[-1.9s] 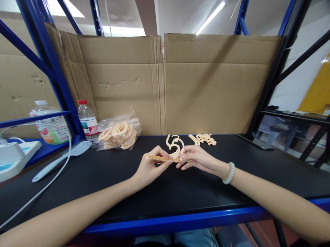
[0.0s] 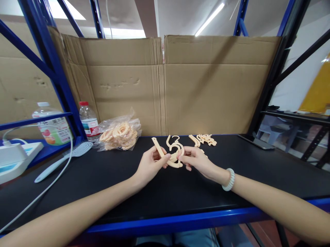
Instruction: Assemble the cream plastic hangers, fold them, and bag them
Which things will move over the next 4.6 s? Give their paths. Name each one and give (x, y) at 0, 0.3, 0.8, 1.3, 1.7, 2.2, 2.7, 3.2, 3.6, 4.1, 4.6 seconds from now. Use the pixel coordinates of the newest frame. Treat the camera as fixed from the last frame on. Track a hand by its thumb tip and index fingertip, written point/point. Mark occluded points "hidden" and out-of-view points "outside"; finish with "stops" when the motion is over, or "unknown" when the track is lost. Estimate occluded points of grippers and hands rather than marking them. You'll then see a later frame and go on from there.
cream plastic folding hanger: (168, 158) (168, 156) (166, 154) (165, 154) (165, 153) (165, 154) (167, 155) (172, 158) (172, 157) (173, 155) (171, 141)
cream plastic hanger arm: (195, 140) (195, 140) (194, 138) (195, 139) (183, 137) (182, 132) (184, 146) (183, 147) (183, 149) (184, 144) (187, 144)
left hand: (172, 155)/(166, 155) (178, 163)/(173, 159) (178, 162)/(172, 161) (176, 161)/(171, 159) (176, 162)/(170, 158) (176, 163)/(169, 157) (176, 163)/(169, 158) (177, 165)/(172, 161) (177, 166)/(171, 162) (176, 162)/(170, 158) (155, 143)/(153, 140)
right hand: (177, 158)/(180, 160) (177, 156)/(179, 158) (196, 143)/(193, 144) (195, 135)/(193, 136) (191, 136)/(189, 137) (186, 148)/(185, 139) (178, 160)/(177, 151) (177, 162)/(176, 155) (177, 165)/(177, 159) (175, 162)/(177, 156) (196, 143)/(197, 141)

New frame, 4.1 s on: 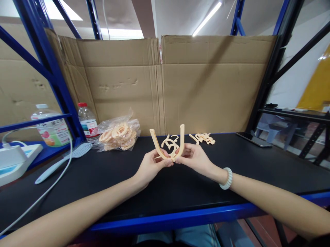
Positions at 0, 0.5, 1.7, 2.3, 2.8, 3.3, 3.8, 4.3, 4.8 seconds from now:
cream plastic folding hanger: (171, 154) (169, 140) (177, 156) stops
cream plastic hanger arm: (181, 143) (185, 143) (190, 154) (189, 152) (189, 151) (189, 151) (189, 151) stops
left hand: (174, 161)/(168, 157) (154, 143)/(151, 139) (156, 162)/(153, 162) (156, 159)/(156, 158) (155, 159)/(156, 158) (156, 160)/(158, 155) (156, 161)/(159, 156) (159, 161)/(159, 162) (160, 162)/(162, 162)
right hand: (173, 161)/(175, 155) (193, 142)/(195, 140) (202, 161)/(202, 159) (202, 157)/(200, 153) (198, 160)/(190, 148) (198, 157)/(191, 150) (195, 157)/(190, 149) (187, 156)/(183, 153) (188, 168)/(183, 152)

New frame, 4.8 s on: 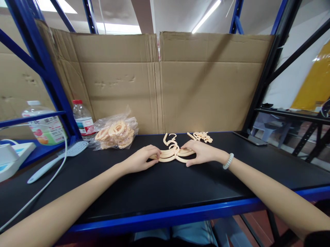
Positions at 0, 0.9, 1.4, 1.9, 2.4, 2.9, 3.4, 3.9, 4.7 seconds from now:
cream plastic hanger arm: (165, 139) (165, 139) (164, 138) (158, 134) (155, 144) (155, 151) (156, 151) (156, 154) (159, 160)
cream plastic hanger hook: (173, 136) (173, 136) (174, 133) (184, 129) (184, 136) (174, 145) (180, 142) (179, 144) (177, 146)
left hand: (158, 160)/(160, 160) (163, 141)/(161, 142) (163, 141)/(162, 141) (163, 136)/(160, 138) (169, 153)/(162, 149) (172, 159)/(166, 156) (173, 160)/(166, 157) (173, 161)/(168, 160) (173, 162)/(170, 161)
right hand: (186, 166)/(181, 151) (176, 136)/(178, 138) (173, 138)/(175, 137) (181, 135)/(182, 136) (181, 140)/(184, 145) (178, 145)/(174, 150) (177, 150)/(177, 151) (175, 156)/(177, 154) (174, 157)/(176, 157)

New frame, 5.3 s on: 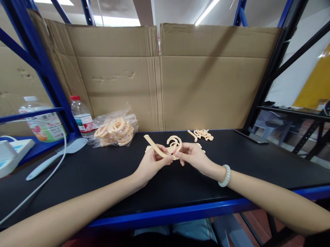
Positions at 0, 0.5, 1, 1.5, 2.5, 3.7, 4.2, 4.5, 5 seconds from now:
cream plastic hanger arm: (157, 148) (155, 148) (153, 148) (154, 148) (153, 158) (152, 149) (153, 142) (160, 149) (160, 149)
cream plastic hanger hook: (176, 143) (167, 141) (165, 141) (165, 141) hidden (162, 144) (172, 133) (178, 139) (174, 142)
cream plastic hanger arm: (193, 134) (193, 134) (194, 130) (174, 134) (180, 141) (181, 140) (188, 146) stops
left hand: (175, 158)/(167, 153) (173, 156)/(169, 154) (173, 155)/(169, 153) (174, 157)/(169, 155) (176, 163)/(174, 160) (175, 158)/(169, 156) (161, 146)/(157, 143) (154, 153)/(152, 151) (152, 159)/(151, 158)
right hand: (174, 155)/(174, 156) (199, 136)/(192, 137) (195, 128)/(194, 129) (185, 136)/(183, 137) (175, 156)/(173, 154) (173, 159)/(177, 153) (196, 148)/(198, 145) (199, 155)/(200, 151) (198, 159)/(198, 155)

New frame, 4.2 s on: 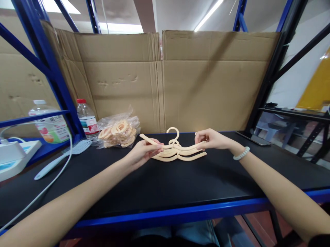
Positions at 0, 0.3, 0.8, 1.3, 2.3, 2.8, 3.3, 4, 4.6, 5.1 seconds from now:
cream plastic folding hanger: (176, 152) (176, 152) (176, 152) (175, 151) (174, 137) stops
cream plastic hanger arm: (155, 143) (162, 151) (162, 151) (160, 150) (162, 137) (164, 137) (165, 139) (165, 140) (165, 140) (163, 142)
cream plastic hanger hook: (173, 134) (179, 141) (175, 144) (173, 143) (173, 133) stops
cream plastic hanger arm: (189, 148) (190, 149) (189, 149) (190, 147) (185, 136) (184, 137) (184, 138) (186, 142) stops
stack of cream plastic hangers: (177, 156) (177, 156) (177, 156) (175, 154) (174, 140) stops
left hand: (163, 147)/(159, 144) (156, 154)/(154, 152) (154, 160)/(153, 160) (168, 167)/(166, 153) (169, 148)/(167, 139) (167, 145)/(164, 136) (163, 144)/(164, 138) (163, 145)/(164, 145) stops
right hand: (197, 150)/(199, 146) (200, 157)/(201, 153) (200, 160)/(199, 157) (178, 163)/(180, 148) (178, 146)/(178, 136) (181, 146)/(182, 137) (181, 145)/(180, 138) (206, 132)/(202, 132) (207, 135)/(203, 136) (202, 133)/(200, 134)

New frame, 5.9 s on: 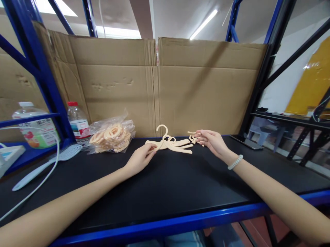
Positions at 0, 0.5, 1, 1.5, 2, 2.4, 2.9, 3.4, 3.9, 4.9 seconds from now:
cream plastic hanger arm: (155, 148) (155, 151) (155, 151) (155, 151) (155, 151) (156, 152) (156, 152) (155, 151) (152, 148) (154, 162)
cream plastic hanger hook: (162, 131) (159, 137) (158, 137) (158, 137) (158, 138) (160, 140) (160, 140) (159, 132) (158, 130) (166, 153)
cream plastic hanger arm: (179, 150) (177, 152) (175, 151) (175, 151) (176, 152) (176, 153) (176, 153) (176, 149) (177, 146) (182, 161)
small cream hanger end clip: (193, 136) (194, 135) (194, 141) (194, 142) (194, 142) (194, 143) (196, 142) (199, 140) (196, 143) (203, 158)
left hand: (156, 151)/(157, 150) (154, 155)/(155, 155) (154, 155)/(154, 155) (154, 155)/(154, 156) (154, 155)/(155, 156) (154, 156)/(155, 157) (154, 157)/(155, 157) (156, 154)/(157, 154) (153, 151)/(153, 149) (154, 162)/(153, 162)
right hand: (199, 131)/(197, 133) (190, 146)/(190, 144) (188, 148)/(191, 150) (188, 148)/(187, 151) (189, 148)/(190, 150) (187, 149)/(190, 150) (186, 149)/(191, 150) (188, 145)/(192, 146) (200, 143)/(196, 142) (203, 157)/(205, 157)

